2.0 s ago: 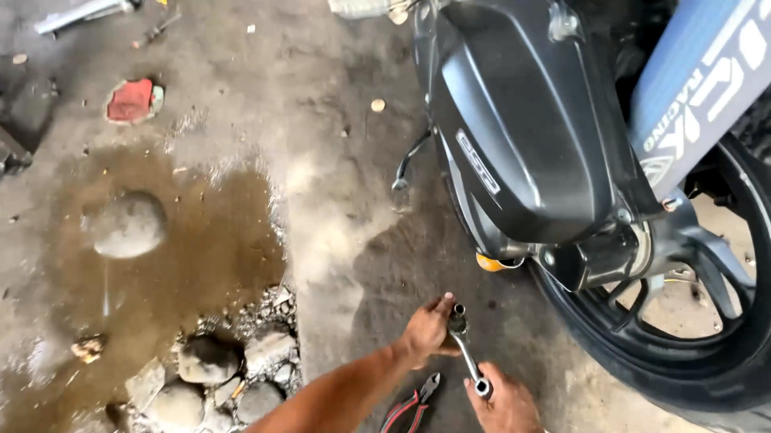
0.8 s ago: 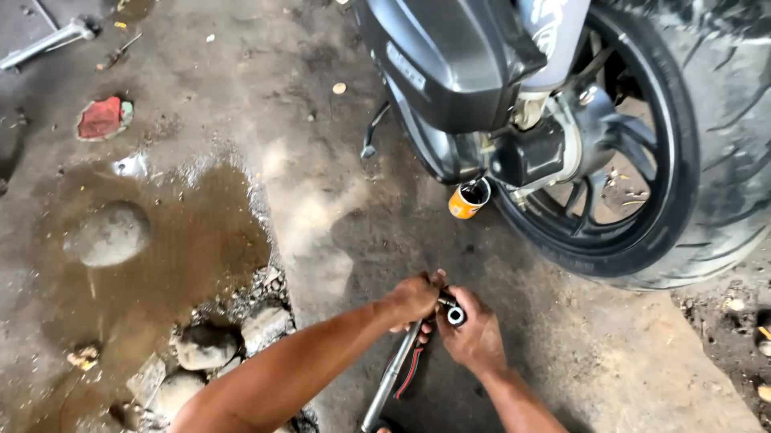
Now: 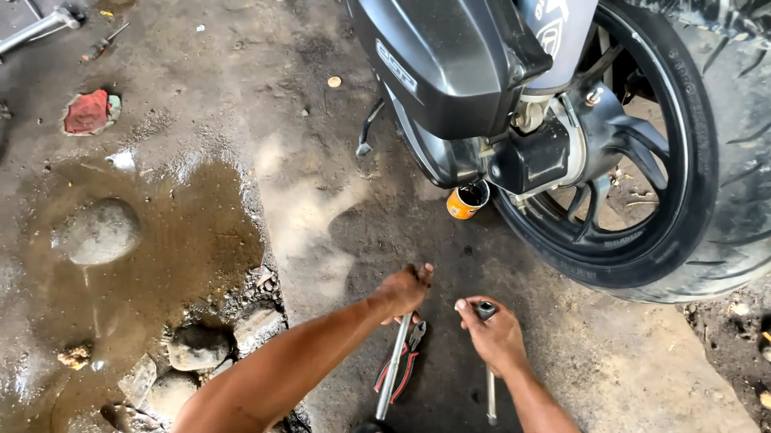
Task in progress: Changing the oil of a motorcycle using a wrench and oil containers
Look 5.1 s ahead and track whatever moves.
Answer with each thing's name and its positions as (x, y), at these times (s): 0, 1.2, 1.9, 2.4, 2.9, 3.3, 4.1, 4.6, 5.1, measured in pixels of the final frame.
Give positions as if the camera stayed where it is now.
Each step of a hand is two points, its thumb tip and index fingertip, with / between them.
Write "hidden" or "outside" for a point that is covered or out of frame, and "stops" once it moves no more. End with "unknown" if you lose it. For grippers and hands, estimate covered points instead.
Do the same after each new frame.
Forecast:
silver ratchet wrench: (399, 343) hidden (436, 346) (417, 323) (416, 312) (383, 317) (397, 351) (396, 338) (410, 315)
steel extension bar with socket: (490, 367) (488, 361) (486, 368) (484, 373) (465, 353) (466, 354) (520, 352) (530, 360) (505, 348)
left hand: (431, 266)/(423, 282) (469, 290)/(454, 302) (473, 328)/(464, 326) (485, 341)/(477, 320) (479, 333)/(473, 313) (466, 335)/(453, 319) (438, 279)/(434, 288) (448, 278)/(446, 291) (468, 282)/(454, 285)
right hand: (460, 303)/(459, 312) (454, 330)/(458, 341) (447, 346)/(448, 354) (457, 331)/(452, 333) (460, 328)/(457, 330) (441, 338)/(445, 331) (457, 318)/(462, 317) (467, 324)/(462, 311) (460, 318)/(460, 311)

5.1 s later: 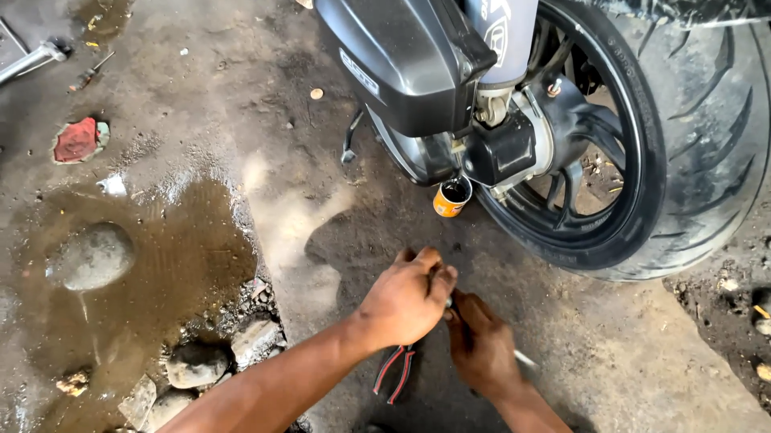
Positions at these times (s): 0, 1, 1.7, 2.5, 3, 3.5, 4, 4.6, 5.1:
silver ratchet wrench: (398, 310) (401, 282) (384, 280) (357, 343) stops
steel extension bar with socket: (494, 337) hidden (445, 299) (429, 362) stops
left hand: (452, 273)/(440, 278) (419, 295)/(390, 278) (362, 292)/(373, 284) (338, 286)/(316, 285) (285, 217)/(276, 231) (281, 207)/(277, 221) (278, 210)/(274, 221) (283, 206)/(277, 218) (287, 208)/(283, 217)
right hand: (449, 312)/(449, 304) (496, 251)/(462, 245) (466, 253)/(451, 241) (481, 245)/(478, 239) (559, 102)/(568, 89) (560, 91)/(568, 82) (519, 212)/(516, 211) (570, 95)/(567, 86) (561, 100)/(572, 89)

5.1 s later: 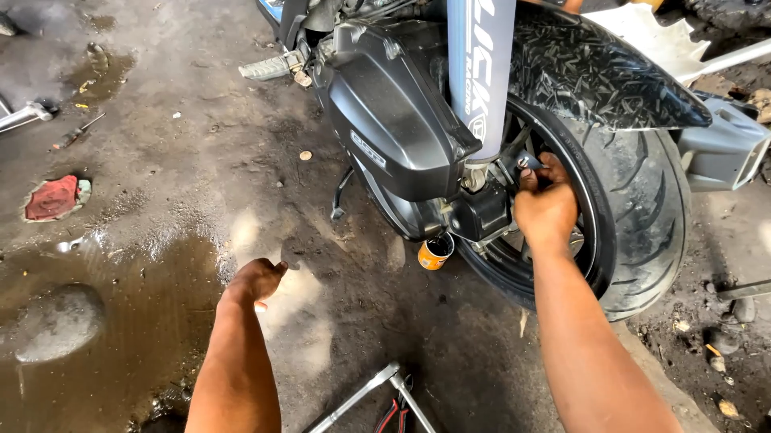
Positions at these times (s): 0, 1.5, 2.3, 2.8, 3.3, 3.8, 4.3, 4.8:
small orange can: (435, 250) (435, 250) (435, 250) (435, 250) (437, 252) (442, 299) (457, 329) (466, 355)
small thin metal blade: hidden (445, 302) (408, 310) (316, 308) (244, 306) (279, 287) (264, 300) (265, 304)
left hand: (284, 265)/(277, 275) (396, 305)/(397, 301) (395, 319)/(396, 308) (242, 309)/(232, 301) (243, 323)/(239, 314) (270, 291)/(265, 277) (263, 309)/(256, 295) (258, 317)/(255, 305)
right hand: (527, 172)/(535, 164) (466, 307)/(461, 307) (434, 326)/(433, 320) (434, 282)/(466, 267) (425, 257)/(450, 243) (426, 309)/(455, 281) (437, 339)/(466, 312) (451, 365)/(474, 340)

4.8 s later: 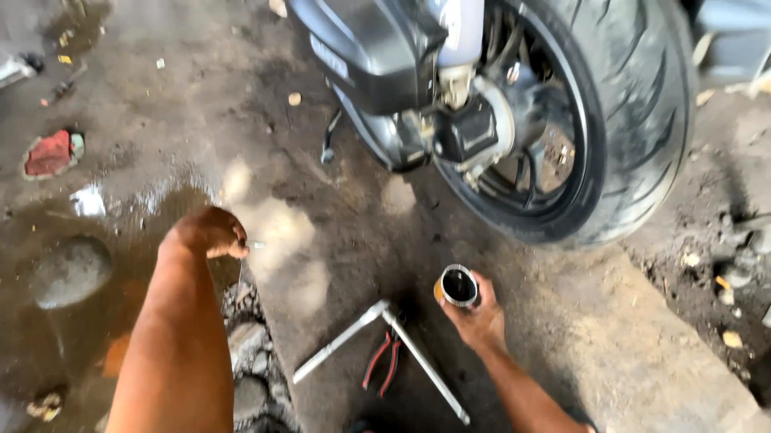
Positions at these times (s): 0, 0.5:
small thin metal blade: (254, 245) (276, 238)
left hand: (246, 257)/(245, 247) (270, 249)/(271, 242)

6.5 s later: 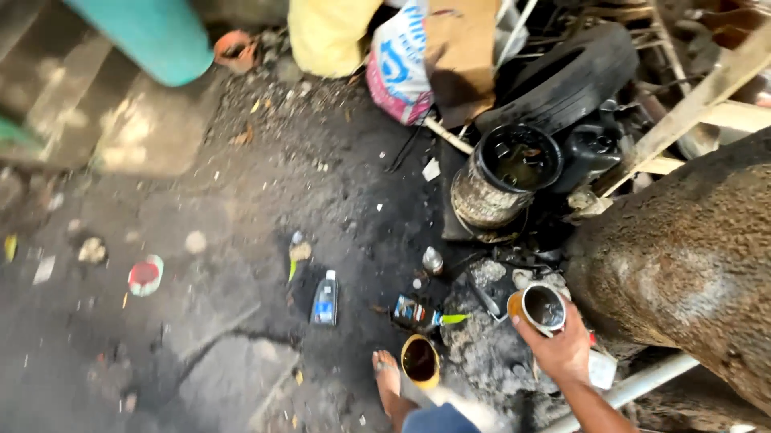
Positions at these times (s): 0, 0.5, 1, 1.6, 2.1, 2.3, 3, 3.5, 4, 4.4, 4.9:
small orange can: (537, 309) (485, 345) (440, 367) (403, 387) (402, 383) (401, 383) (404, 384) (407, 377) (408, 364) (407, 377) (409, 378)
right hand: (519, 318)/(554, 296) (465, 346)/(502, 334) (419, 361)/(459, 364) (390, 387)/(412, 390) (390, 380)/(409, 386) (388, 382)/(409, 386) (390, 383)/(413, 385) (397, 375)/(417, 380) (398, 361)/(419, 366) (393, 377)/(416, 380) (397, 379)/(419, 381)

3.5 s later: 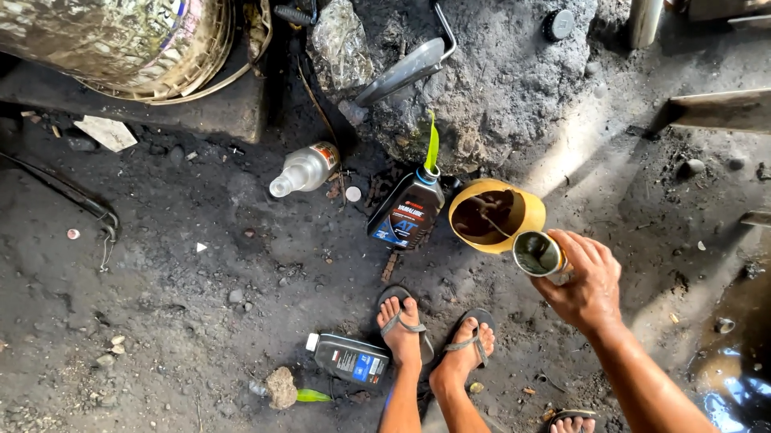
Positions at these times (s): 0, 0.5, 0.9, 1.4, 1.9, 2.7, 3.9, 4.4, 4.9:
small orange can: (542, 256) (539, 272) (536, 253) (539, 249) (539, 246) (673, 367) hidden hidden hidden
left hand: (407, 301)/(394, 298) (408, 301)/(394, 299) (407, 304)/(396, 300) (408, 301)/(395, 298) (410, 301)/(395, 297) outside outside outside outside
right hand: (534, 276)/(550, 236) (527, 293)/(548, 246) (533, 281)/(544, 236) (538, 274)/(546, 229) (536, 267)/(544, 227) (668, 418)/(673, 309) unknown

